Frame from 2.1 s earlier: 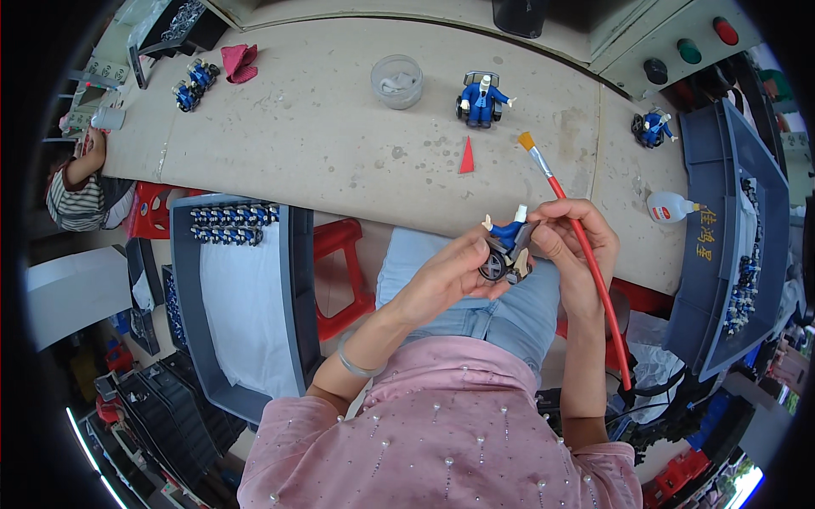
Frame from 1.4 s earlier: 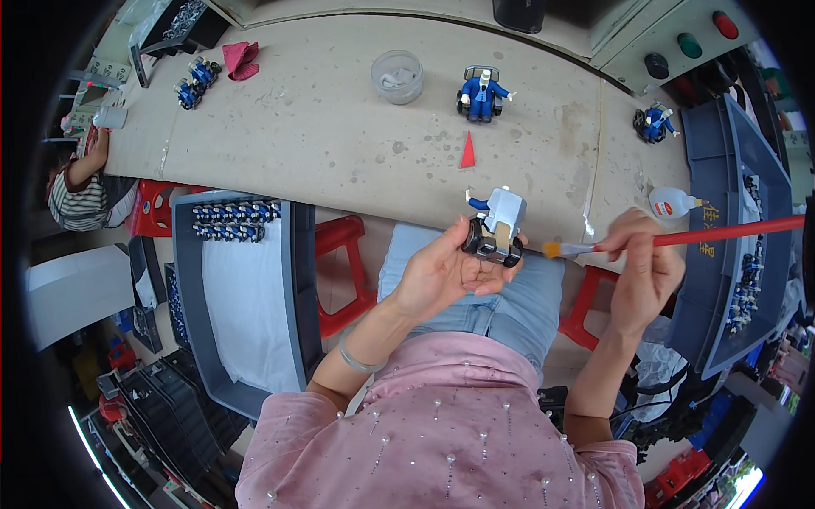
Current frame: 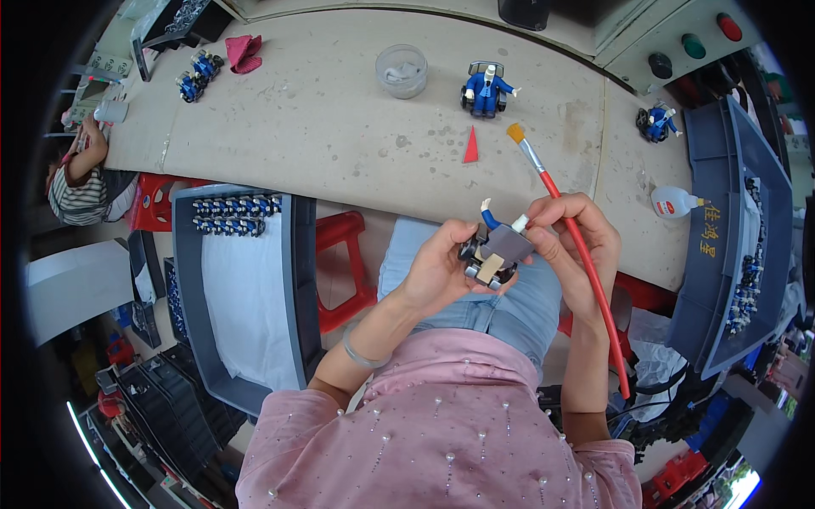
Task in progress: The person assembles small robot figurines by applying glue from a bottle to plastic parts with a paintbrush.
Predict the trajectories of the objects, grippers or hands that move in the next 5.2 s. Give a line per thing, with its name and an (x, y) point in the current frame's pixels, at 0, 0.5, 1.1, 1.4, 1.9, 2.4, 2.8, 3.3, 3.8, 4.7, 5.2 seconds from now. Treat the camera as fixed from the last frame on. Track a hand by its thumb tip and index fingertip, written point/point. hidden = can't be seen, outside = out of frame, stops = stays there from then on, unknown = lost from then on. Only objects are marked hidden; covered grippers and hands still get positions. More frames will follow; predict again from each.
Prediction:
blue-suited wheelchair figurine: (494, 248) (495, 236) (501, 220) (502, 220) (499, 220) (506, 230) (500, 224) (430, 212) (390, 207) (251, 235) (255, 232)
red-handled paintbrush: (585, 252) (583, 257) (598, 255) (596, 257) (591, 259) (592, 258) (590, 255) (598, 244) (587, 237) (718, 237) (746, 307)
left hand: (468, 218)/(519, 243) (487, 224)/(528, 255) (455, 203)/(517, 210) (474, 213)/(502, 189) (476, 217)/(497, 200) (503, 256)/(492, 205) (506, 261)/(481, 202) (468, 232)/(422, 192) (433, 215)/(393, 189) (279, 232)/(263, 233) (283, 229)/(266, 236)
right hand: (531, 237)/(538, 222) (528, 219)/(535, 206) (549, 213)/(555, 200) (544, 223)/(551, 206) (538, 220)/(544, 203) (542, 216)/(546, 204) (540, 215)/(544, 201) (554, 215)/(562, 202) (543, 206)/(550, 196) (705, 223)/(704, 196) unknown

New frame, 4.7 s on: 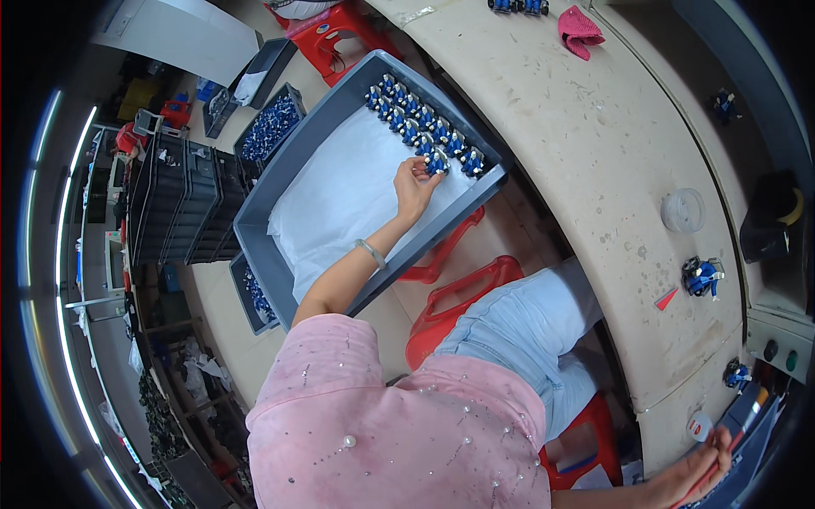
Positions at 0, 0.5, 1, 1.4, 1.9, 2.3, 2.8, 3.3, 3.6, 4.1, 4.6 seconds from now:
blue-suited wheelchair figurine: hidden hidden hidden hidden hidden hidden (647, 385) (639, 344) (641, 347) (619, 321) (612, 332)
red-handled paintbrush: (713, 468) outside outside outside outside hidden (688, 453) (676, 444) (733, 400) (705, 350) (705, 350)
red triangular sandpaper piece: (666, 299) (666, 299) (666, 299) (666, 299) (666, 299) (666, 299) (666, 299) (666, 299) (666, 299) (666, 299) (670, 320)
left hand: (442, 175)/(425, 160) (444, 175)/(423, 165) (434, 167)/(423, 157) (419, 140)/(411, 131) (389, 123)/(377, 102) (595, 283)/(608, 238) (635, 412)/(659, 377) (632, 370)/(649, 331) (633, 377)/(646, 336) (615, 333)/(628, 308) (614, 338)/(623, 320)

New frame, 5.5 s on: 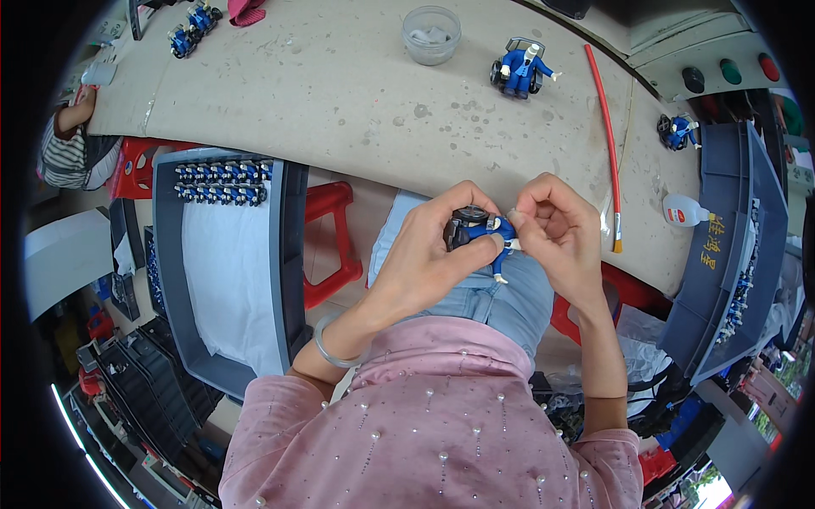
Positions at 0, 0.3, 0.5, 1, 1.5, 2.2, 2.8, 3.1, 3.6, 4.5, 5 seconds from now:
blue-suited wheelchair figurine: (481, 238) (480, 242) (481, 243) (483, 239) (482, 243) (538, 186) (547, 192) stops
red triangular sandpaper piece: (513, 214) (513, 228) (513, 229) (515, 227) (517, 230) (617, 195) (577, 191) (578, 193) (601, 189) (592, 182) (591, 188)
left hand: (489, 246)/(489, 225) (490, 254)/(490, 230) (492, 254)/(490, 229) (494, 252)/(493, 227) (500, 254)/(491, 228) (544, 194)/(546, 168) (553, 196)/(554, 182) (559, 200)/(555, 181) (557, 205)/(553, 184) (551, 203)/(549, 191) (556, 201)/(550, 191)
right hand: (513, 217)/(517, 215) (522, 229)/(528, 224) (513, 234)/(521, 231) (518, 230)/(526, 227) (519, 243)/(526, 235) (604, 188)/(610, 161) (592, 176)/(586, 169) (592, 212)/(585, 181) (598, 201)/(604, 191) (584, 188)/(594, 175) (587, 196)/(602, 192)

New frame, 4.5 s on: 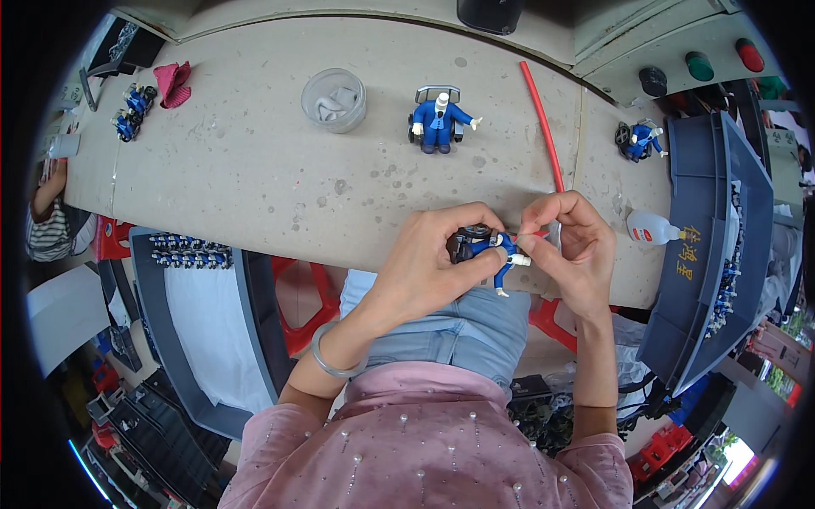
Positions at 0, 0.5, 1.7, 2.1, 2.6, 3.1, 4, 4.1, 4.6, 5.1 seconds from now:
blue-suited wheelchair figurine: (488, 252) (488, 250) (484, 254) (485, 254) (486, 254) (487, 257) (485, 254) (484, 253) (470, 224) (475, 234)
red triangular sandpaper piece: (532, 234) (532, 240) (529, 248) (536, 247) (537, 245) (532, 252) (534, 245) (544, 249) (542, 214) (520, 236)
left hand: (491, 260)/(490, 244) (496, 257)/(492, 243) (492, 262)/(490, 248) (492, 262)/(489, 248) (491, 263)/(490, 247) (493, 263)/(492, 245) (488, 262)/(492, 242) (488, 257)/(489, 236) (476, 235)/(473, 205) (485, 236)/(479, 208)
right hand: (526, 240)/(535, 224) (531, 245)/(545, 243) (530, 253)/(544, 260) (530, 252)/(552, 253) (532, 252)/(550, 250) (524, 254)/(546, 256) (535, 251)/(556, 253) (542, 246)/(566, 252) (544, 224)/(571, 216) (508, 231)/(533, 233)

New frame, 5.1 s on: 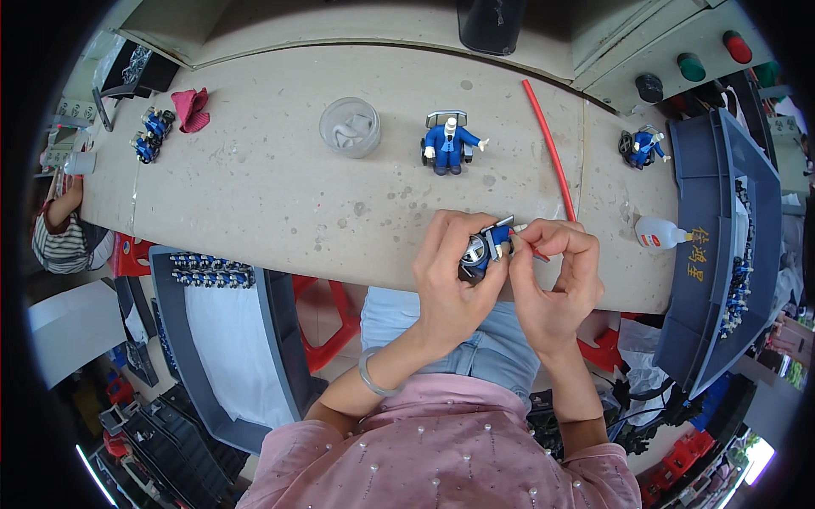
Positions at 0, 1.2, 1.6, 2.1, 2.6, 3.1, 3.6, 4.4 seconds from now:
red triangular sandpaper piece: (530, 248) (534, 244) (537, 218) (516, 233) (517, 230) (530, 228) (531, 243) (541, 207)
right hand: (518, 244)/(541, 244) (519, 240)/(540, 243) (544, 229)/(571, 235) (519, 241)/(540, 247) (522, 239)/(543, 250) (541, 234)/(568, 239) (519, 244)/(528, 238) (550, 219)/(575, 224)

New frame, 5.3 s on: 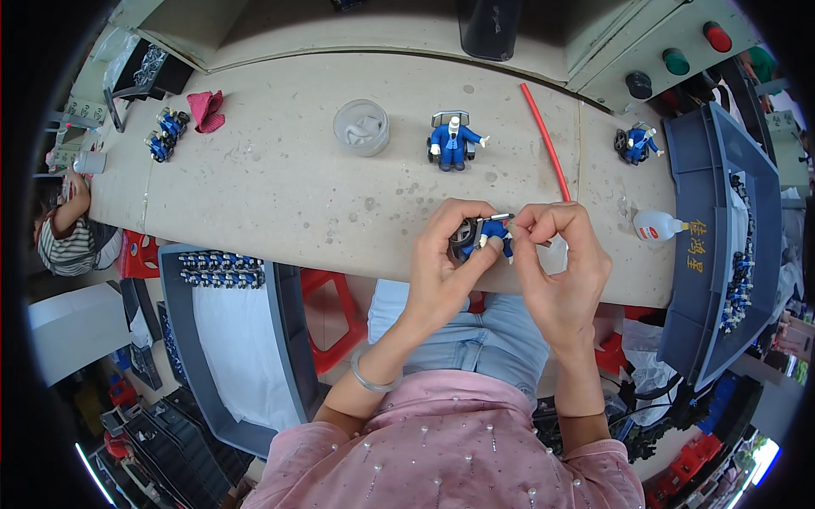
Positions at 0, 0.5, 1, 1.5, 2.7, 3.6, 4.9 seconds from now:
red-handled paintbrush: (559, 174) (559, 174) (559, 174) (559, 174) (607, 146) (670, 211) (561, 174)
red triangular sandpaper piece: (520, 232) (512, 241) (518, 233) (514, 230) (529, 189) stops
left hand: (491, 242)/(489, 219) (499, 247)/(494, 220) (498, 243)/(495, 221) (499, 242)/(492, 217) (483, 226)/(479, 209) (490, 237)/(487, 217) (496, 257)/(490, 224)
right hand: (522, 233)/(537, 232) (515, 249)/(527, 246) (523, 242)/(540, 244) (520, 238)/(536, 240) (603, 243)/(612, 236) (589, 198)/(601, 191) (606, 232)/(616, 214)

